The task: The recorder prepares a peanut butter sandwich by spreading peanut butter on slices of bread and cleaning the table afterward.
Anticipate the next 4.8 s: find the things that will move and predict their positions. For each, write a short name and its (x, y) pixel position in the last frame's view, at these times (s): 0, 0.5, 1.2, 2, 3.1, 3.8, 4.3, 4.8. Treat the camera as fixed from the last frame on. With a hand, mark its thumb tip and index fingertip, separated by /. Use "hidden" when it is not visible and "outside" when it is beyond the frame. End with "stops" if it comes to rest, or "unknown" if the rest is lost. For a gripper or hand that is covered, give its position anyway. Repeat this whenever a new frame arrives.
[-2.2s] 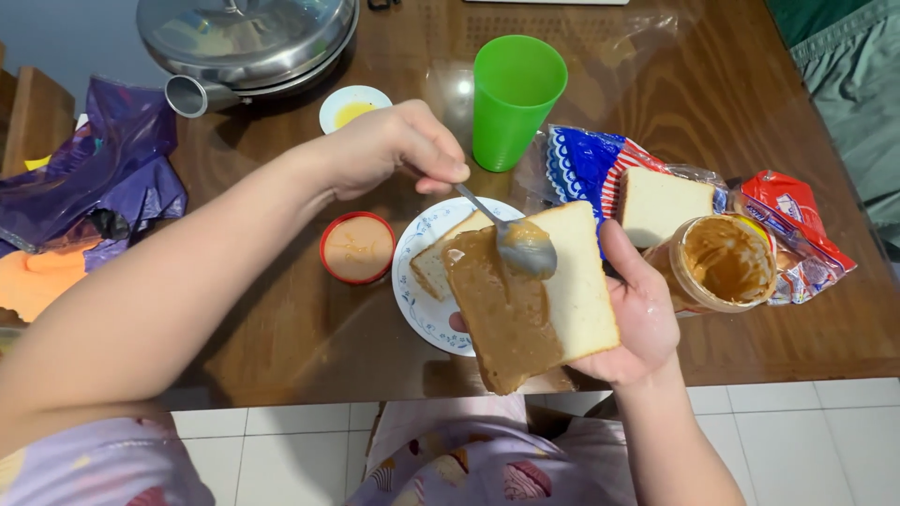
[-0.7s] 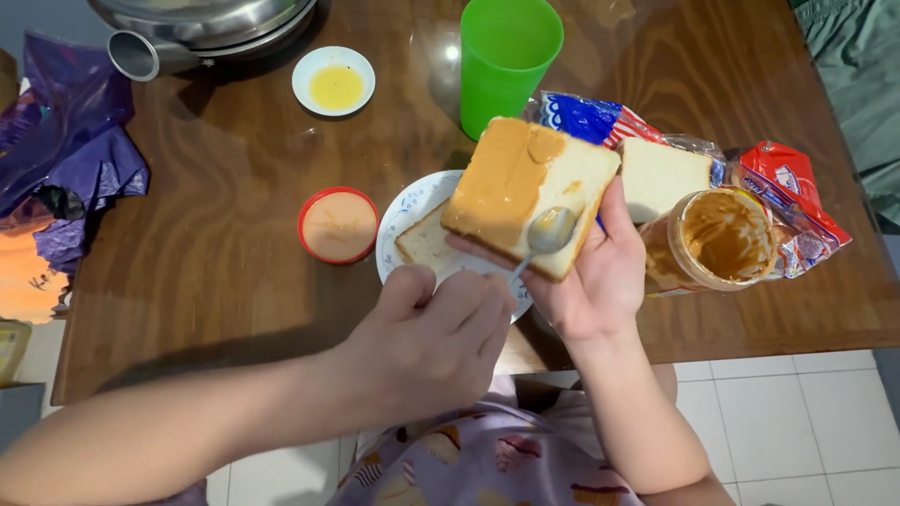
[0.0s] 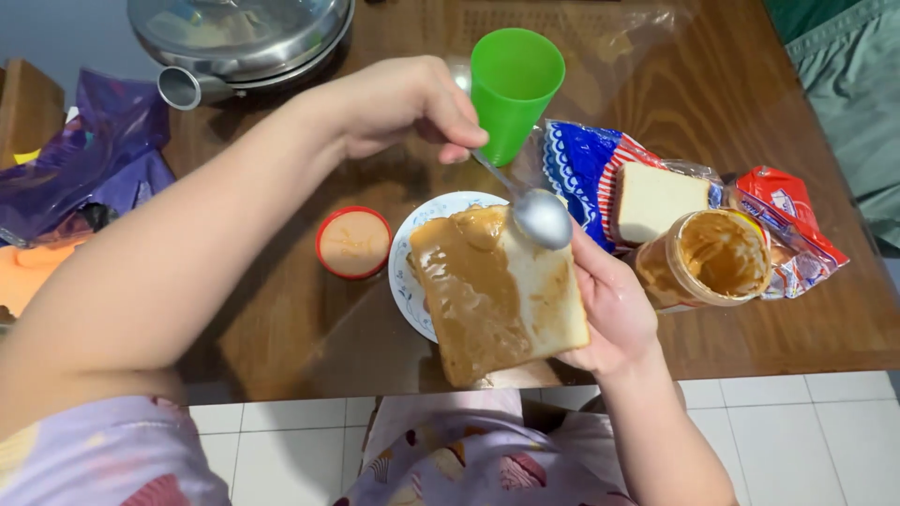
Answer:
metal spoon: (515, 191) (505, 180) (514, 179) (320, 242) (337, 210) (340, 62) (412, 100) (459, 173)
white bread slice with peanut butter: (498, 292) (498, 300) (519, 294) (485, 249) (483, 240) (430, 166) (460, 237) (457, 241)
left hand: (474, 132)/(456, 150) (468, 132)/(452, 141) (472, 133)/(486, 134) (362, 264)/(401, 269) (411, 242)/(445, 219) (424, 196)/(378, 137) (432, 219)/(422, 183) (450, 243)/(414, 221)
right hand: (575, 225)/(518, 220) (586, 240)/(527, 237) (595, 231)/(539, 227) (550, 217)/(496, 204) (537, 204)/(479, 169) (521, 118)/(442, 105) (486, 233)/(517, 170) (472, 273)/(480, 190)

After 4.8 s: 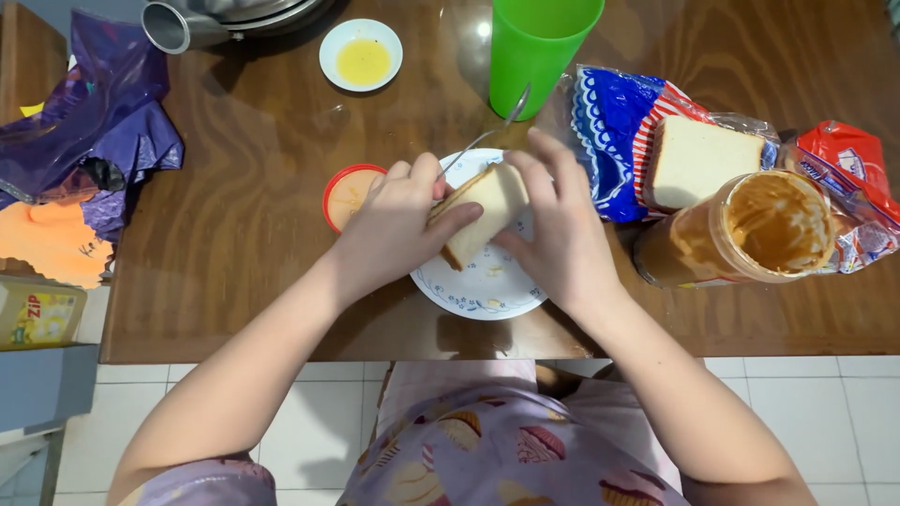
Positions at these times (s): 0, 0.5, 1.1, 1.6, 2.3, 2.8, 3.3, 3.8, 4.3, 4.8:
metal spoon: (485, 136) (447, 104) (310, 186) (300, 210) (810, 139) (792, 168) (779, 188) (770, 203) (826, 150) outside
white bread slice with peanut butter: (481, 211) (466, 204) (503, 178) stops
white bread slice with peanut butter: (706, 162) (706, 162) (706, 162) (706, 162) (706, 162) (706, 162) (739, 129) outside outside outside
left hand: (474, 214)/(436, 190) (464, 212)/(420, 184) (383, 236)/(343, 245) (335, 268)/(325, 279) (730, 141)/(691, 151) (770, 217)/(762, 207) (760, 226)/(743, 220) (722, 161)/(721, 174) (747, 87)/(744, 103) outside
right hand: (497, 246)/(509, 155) (489, 225)/(507, 176) (556, 372)/(576, 337) (584, 399)/(657, 397) outside (755, 166)/(755, 114) (735, 168)/(764, 120) outside outside outside

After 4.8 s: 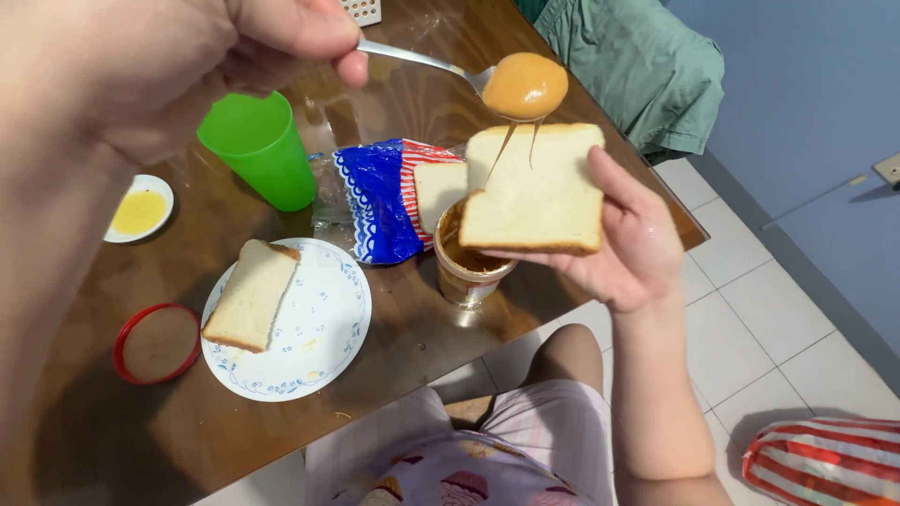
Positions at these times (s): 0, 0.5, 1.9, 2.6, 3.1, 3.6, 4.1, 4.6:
metal spoon: (457, 70) (402, 202) (274, 267) (253, 275) (280, 256) (337, 295) (352, 301) (301, 288)
white bread slice with peanut butter: (534, 188) (472, 241) (375, 318) (344, 285) (346, 272) (345, 271) (344, 272) (334, 271)
left hand: (337, 42)/(340, 50) (275, 201)/(306, 175) (215, 240)/(234, 244) (175, 297)/(165, 308) (264, 305)/(243, 298) (288, 346)/(289, 322) (313, 342)/(301, 322) (232, 328)/(242, 316)
right hand: (607, 155)/(531, 147) (554, 181)/(450, 178) (418, 239)/(351, 252) (432, 238)/(347, 237) (431, 236)/(348, 218) (431, 229)/(339, 214) (426, 230)/(337, 219) (417, 216)/(316, 213)

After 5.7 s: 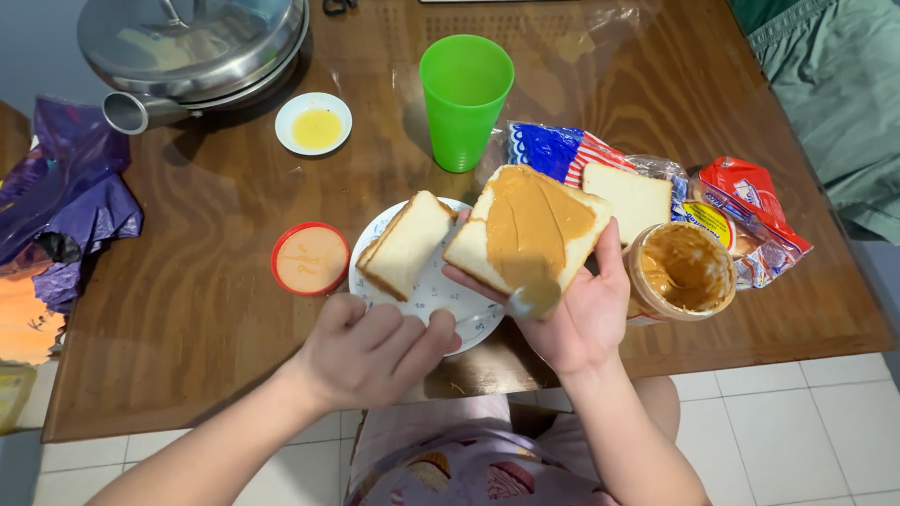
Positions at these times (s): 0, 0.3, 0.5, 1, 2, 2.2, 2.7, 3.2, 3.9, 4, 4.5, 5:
metal spoon: (495, 309) (478, 200) (507, 244) (536, 239) (476, 213) (496, 242) (448, 218) (486, 267) (431, 269) (419, 286) (446, 272) (429, 267)
left hand: (449, 326)/(442, 309) (426, 224)/(422, 224) (456, 273)/(464, 261) (483, 281)/(492, 261) (421, 246)/(435, 247) (430, 253)/(436, 250) (401, 236)/(409, 250) (416, 268)/(430, 266) (366, 288)/(371, 267) (353, 293)/(359, 277) (369, 280)/(389, 272) (370, 287)/(371, 276)
right hand: (618, 214)/(525, 177) (611, 219)/(516, 185) (603, 222)/(518, 191) (599, 229)/(523, 202) (604, 213)/(518, 176) (600, 209)/(510, 177) (613, 215)/(527, 175) (600, 206)/(501, 184) (607, 205)/(504, 185) (609, 206)/(504, 188) (592, 197)/(482, 185) (602, 192)/(486, 175)

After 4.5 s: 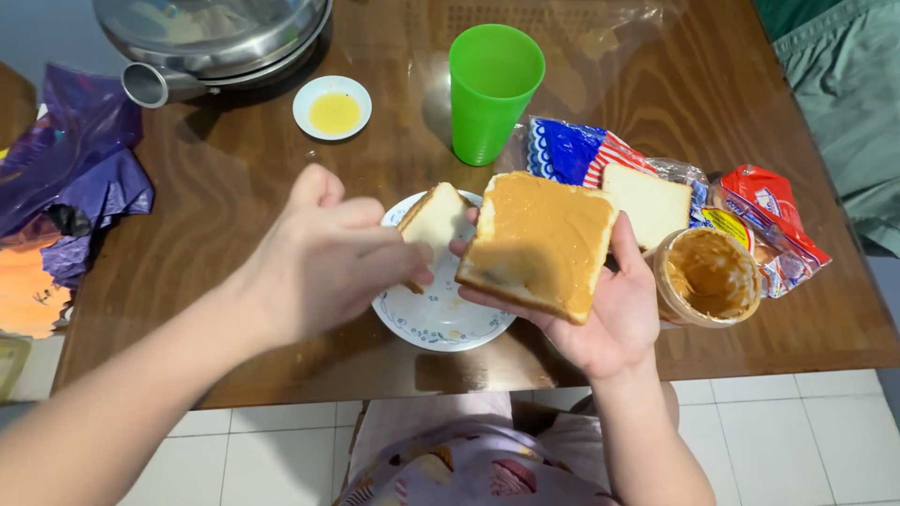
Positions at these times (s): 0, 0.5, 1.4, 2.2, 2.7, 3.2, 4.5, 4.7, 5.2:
metal spoon: (471, 271) (455, 265) (484, 275) (522, 282) (465, 229) (444, 207) (446, 200) (418, 179) (457, 224)
white bread slice with peanut butter: (539, 245) (547, 237) (561, 234) (560, 232) (553, 248) (542, 254) (540, 276) (541, 276) (544, 303)
left hand: (394, 273)/(415, 267) (394, 280)/(397, 270) (439, 298)/(430, 283) (481, 315)/(471, 298) (404, 232)/(416, 255) (391, 225)/(395, 209) (390, 197)/(391, 196) (368, 180)/(362, 174) (411, 202)/(375, 238)
right hand: (624, 209)/(514, 187) (635, 204)/(519, 178) (659, 217)/(552, 171) (653, 218)/(562, 179) (646, 217)/(542, 184) (632, 215)/(523, 189) (623, 230)/(522, 223) (623, 235)/(525, 228) (622, 234)/(533, 231)

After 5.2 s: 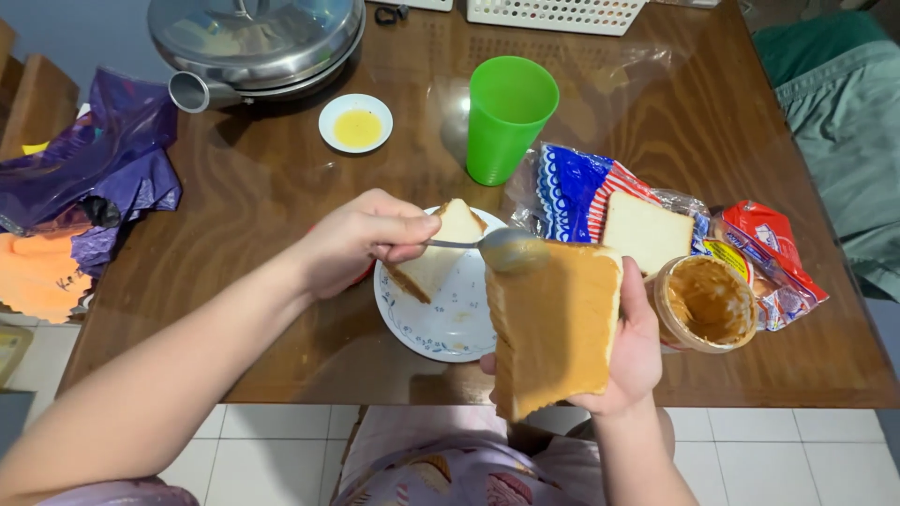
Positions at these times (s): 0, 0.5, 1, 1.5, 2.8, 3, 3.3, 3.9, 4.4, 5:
metal spoon: (472, 245) (452, 243) (477, 229) (476, 294) (557, 301) (550, 261) (556, 264) (550, 271) (520, 263) (458, 232)
white bread slice with peanut butter: (554, 326) (564, 332) (558, 305) (551, 286) (544, 281) (544, 280) (542, 279) (546, 268) (551, 261) (564, 260)
left hand: (429, 220)/(391, 254) (410, 219)/(374, 246) (423, 225)/(407, 227) (424, 281)/(425, 270) (512, 319)/(492, 307) (484, 264)/(479, 269) (510, 276)/(487, 267) (500, 285)/(484, 284) (462, 288)/(463, 295) (406, 247)/(408, 276)
right hand: (631, 263)/(548, 256) (645, 269)/(547, 254) (642, 258)/(546, 233) (638, 252)/(541, 223) (625, 253)/(552, 211) (628, 253)/(557, 209) (621, 251)/(551, 211) (624, 245)/(559, 203) (632, 238)/(553, 197) (647, 242)/(560, 204)

